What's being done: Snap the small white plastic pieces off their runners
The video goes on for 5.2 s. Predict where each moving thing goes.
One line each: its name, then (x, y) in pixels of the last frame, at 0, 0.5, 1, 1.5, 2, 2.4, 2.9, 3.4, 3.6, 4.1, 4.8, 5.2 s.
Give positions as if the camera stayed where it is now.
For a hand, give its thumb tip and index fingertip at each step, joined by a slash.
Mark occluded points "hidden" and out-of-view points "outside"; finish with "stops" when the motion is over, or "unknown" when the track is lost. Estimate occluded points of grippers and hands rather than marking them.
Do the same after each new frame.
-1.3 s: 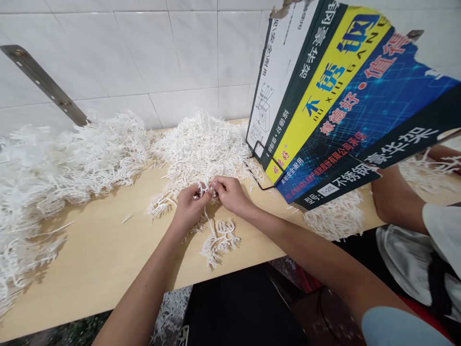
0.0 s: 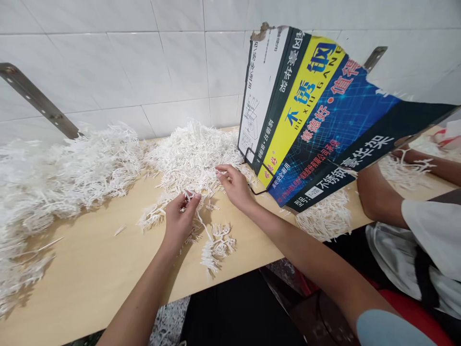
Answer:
white branched plastic runner: (201, 221) (203, 219) (187, 215) (201, 223) (200, 219) (200, 221) (198, 223) (199, 224) (198, 223) (195, 234) (195, 241) (195, 235)
left hand: (199, 195)/(192, 210) (200, 195)/(193, 209) (182, 193)/(181, 202) (203, 199)/(204, 205) (195, 190)/(191, 185) (205, 197)/(200, 189) (202, 194)/(201, 194) (208, 195)/(203, 207) (204, 192)/(206, 196) (202, 199)/(194, 214) (206, 205)/(198, 218) (206, 199)/(201, 212)
right hand: (218, 170)/(215, 169) (199, 190)/(206, 200) (220, 172)/(219, 183) (201, 194)/(199, 193) (210, 190)/(214, 196) (203, 192)/(202, 192) (201, 196)/(199, 190) (203, 186)/(204, 192) (203, 185)/(204, 192) (225, 168)/(219, 172) (219, 169)/(218, 177) (198, 196)/(201, 200)

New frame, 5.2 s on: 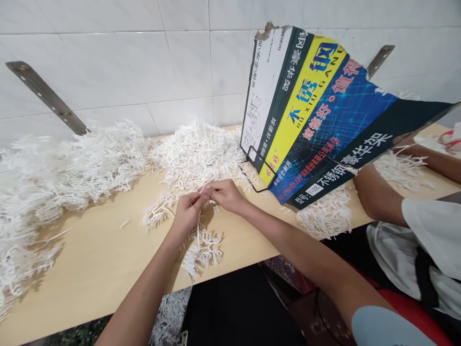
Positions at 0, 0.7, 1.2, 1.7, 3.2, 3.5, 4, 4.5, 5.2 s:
white branched plastic runner: (197, 229) (196, 237) (199, 237) (203, 217) (184, 226) (178, 228) (161, 247) (173, 258) (179, 219)
left hand: (209, 195)/(204, 207) (213, 200)/(206, 213) (211, 201)/(210, 213) (195, 188)/(203, 183) (179, 212)/(185, 231) (162, 219)/(175, 225) (172, 254)/(162, 237) (155, 244)/(157, 275) (202, 181)/(198, 174)
right hand: (201, 191)/(204, 196) (216, 170)/(210, 170) (232, 160)/(227, 167) (199, 194)/(197, 191) (194, 229)/(188, 219) (195, 222)/(195, 221) (195, 214)/(196, 217) (200, 207)/(199, 217) (206, 190)/(209, 197)

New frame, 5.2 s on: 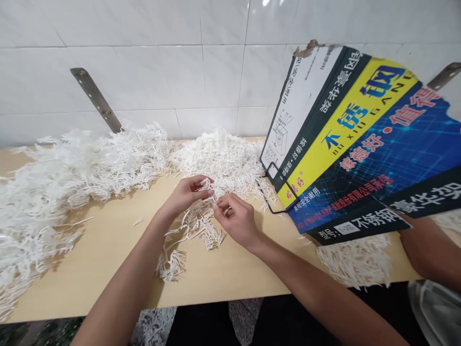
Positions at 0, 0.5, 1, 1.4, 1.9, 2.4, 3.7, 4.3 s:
white branched plastic runner: (189, 231) (198, 232) (200, 234) (197, 235) (199, 241) (199, 238) (202, 248) (202, 250)
left hand: (217, 194)/(213, 185) (222, 209)/(213, 215) (225, 217)/(209, 220) (221, 211)/(204, 216) (228, 209)/(208, 216) (225, 206)/(206, 214) (230, 209)/(217, 220) (220, 194)/(217, 204)
right hand: (219, 205)/(221, 213) (220, 198)/(221, 200) (236, 184)/(237, 190) (221, 199)/(216, 194) (238, 183)/(242, 197) (219, 200)/(220, 205) (222, 196)/(220, 204) (233, 185)/(228, 181)

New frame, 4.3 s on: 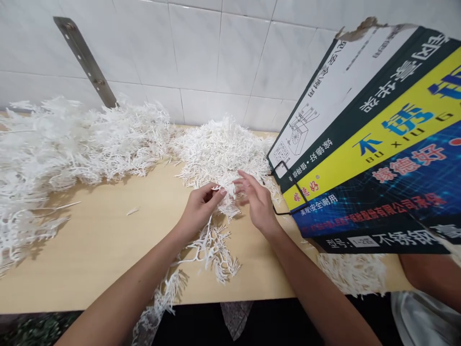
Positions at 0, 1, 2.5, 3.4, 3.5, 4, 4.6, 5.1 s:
white branched plastic runner: (202, 250) (205, 252) (200, 256) (199, 260) (199, 256) (201, 256) (201, 249) (209, 251)
left hand: (226, 190)/(221, 201) (225, 194)/(213, 206) (228, 196)/(218, 209) (223, 201)/(209, 214) (224, 198)/(213, 211) (215, 193)/(211, 207) (221, 183)/(222, 192) (226, 197)/(224, 208)
right hand: (241, 182)/(234, 176) (238, 181)/(228, 172) (225, 192)/(223, 198) (260, 171)/(256, 177) (249, 176)/(246, 172) (254, 173)/(248, 180) (244, 180)/(240, 174) (255, 174)/(250, 181)

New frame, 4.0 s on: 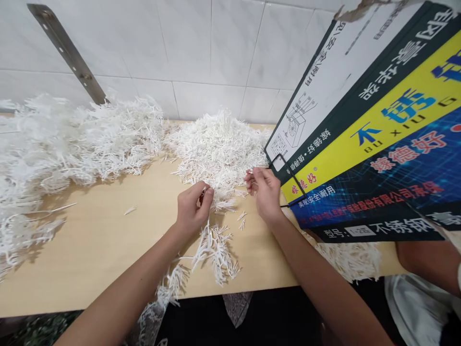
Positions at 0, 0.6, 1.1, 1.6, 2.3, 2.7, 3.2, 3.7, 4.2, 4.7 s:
white branched plastic runner: (202, 251) (202, 244) (210, 246) (208, 238) (205, 252) (205, 250) (203, 253) (204, 251) (205, 245) (206, 248)
left hand: (214, 188)/(210, 202) (219, 178)/(220, 187) (224, 191)/(224, 203) (217, 183)/(218, 193) (229, 197)/(220, 214) (229, 196)/(218, 213) (234, 205)/(221, 221) (228, 197)/(217, 214) (224, 188)/(223, 200) (219, 180)/(216, 194)
right hand: (252, 166)/(247, 174) (242, 173)/(238, 168) (254, 167)/(249, 175) (246, 172)/(229, 173) (255, 165)/(248, 165) (243, 174)/(239, 186) (250, 169)/(241, 181) (254, 168)/(247, 180) (224, 186)/(223, 199) (225, 200)/(236, 210)

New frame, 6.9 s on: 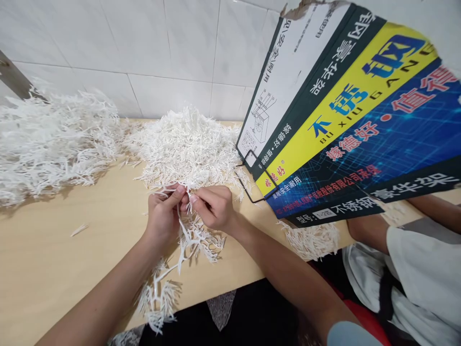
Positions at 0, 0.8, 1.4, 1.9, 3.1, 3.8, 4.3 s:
white branched plastic runner: (184, 245) (175, 255) (174, 261) (179, 260) (178, 255) (188, 241) (185, 228)
left hand: (188, 185)/(183, 196) (197, 196)/(189, 202) (192, 191)/(189, 206) (190, 185)/(191, 202) (162, 171)/(167, 177) (188, 205)/(189, 187) (155, 187)/(162, 177)
right hand: (192, 196)/(193, 209) (190, 198)/(189, 199) (190, 196)/(194, 202) (197, 183)/(195, 174) (182, 214)/(177, 212) (192, 204)/(197, 217) (178, 225)/(176, 211)

